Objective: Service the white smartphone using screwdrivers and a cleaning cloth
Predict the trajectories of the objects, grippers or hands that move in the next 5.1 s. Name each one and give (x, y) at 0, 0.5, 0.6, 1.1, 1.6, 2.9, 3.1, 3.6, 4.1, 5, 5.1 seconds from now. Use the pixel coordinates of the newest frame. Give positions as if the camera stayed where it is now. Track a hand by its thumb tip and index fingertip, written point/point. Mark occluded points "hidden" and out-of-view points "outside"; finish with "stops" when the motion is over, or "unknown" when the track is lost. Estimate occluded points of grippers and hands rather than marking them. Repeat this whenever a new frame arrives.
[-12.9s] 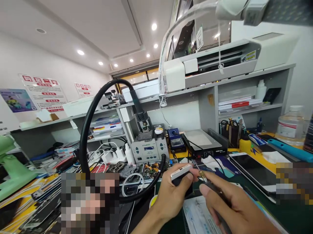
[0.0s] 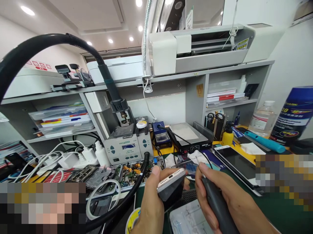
white smartphone: (171, 189) (167, 186) (167, 186) (167, 185) (167, 186) (171, 187) (179, 191) (181, 180) (162, 165) (159, 187) (157, 187)
dark grey electric screwdriver: (219, 205) (217, 211) (217, 211) (216, 212) (215, 213) (217, 201) (215, 199) (224, 197) (232, 194) (227, 233) outside
left hand: (158, 162)/(186, 174) (153, 158)/(176, 164) (154, 158)/(176, 162) (154, 158)/(176, 162) (154, 158)/(176, 162) (157, 159)/(183, 169) (159, 160)/(186, 170) (195, 194)/(190, 189) (150, 159)/(148, 158) (153, 168)/(165, 167) (149, 167)/(161, 166)
right hand: (198, 163)/(198, 196) (195, 164)/(199, 200) (194, 165)/(197, 199) (192, 167)/(198, 205) (190, 169)/(196, 207) (183, 174)/(184, 165) (180, 183)/(179, 170) (188, 161)/(190, 161) (197, 154)/(195, 157) (180, 187)/(215, 224) (179, 198)/(209, 232)

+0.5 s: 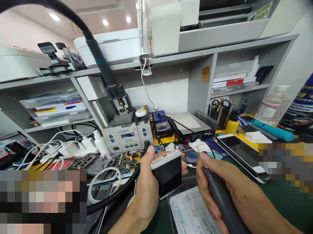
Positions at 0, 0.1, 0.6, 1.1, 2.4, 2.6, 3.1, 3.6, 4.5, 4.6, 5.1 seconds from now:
white smartphone: (167, 174) (167, 173) (167, 173) (167, 174) (172, 175) (181, 179) (183, 168) (162, 153) (159, 175) (156, 175) (155, 179)
dark grey electric screwdriver: (222, 200) (222, 200) (220, 201) (219, 202) (222, 189) (220, 187) (230, 185) (239, 182) (233, 222) (232, 227) outside
left hand: (153, 146)/(177, 152) (154, 146)/(177, 150) (154, 146)/(177, 150) (154, 146)/(177, 149) (157, 147)/(185, 157) (159, 148)/(188, 158) (198, 182)/(192, 177) (148, 146)/(147, 146) (152, 155)/(166, 155) (148, 155)/(161, 154) (144, 156)/(157, 157)
right hand: (199, 152)/(201, 187) (198, 152)/(200, 187) (195, 155)/(200, 193) (193, 156)/(198, 194) (185, 162)/(185, 153) (182, 171)/(180, 158) (191, 148)/(193, 148) (201, 141)/(198, 144) (182, 175)/(219, 212) (180, 187)/(212, 219) (174, 194)/(206, 232)

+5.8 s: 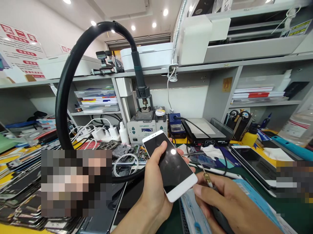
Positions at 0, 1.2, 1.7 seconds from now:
dark grey electric screwdriver: (219, 211) (224, 215) (221, 213)
left hand: (166, 142)/(176, 144) (166, 144)/(181, 153) (170, 147)/(185, 156)
right hand: (188, 183)/(199, 209) (190, 181)/(204, 213) (184, 182)/(202, 209)

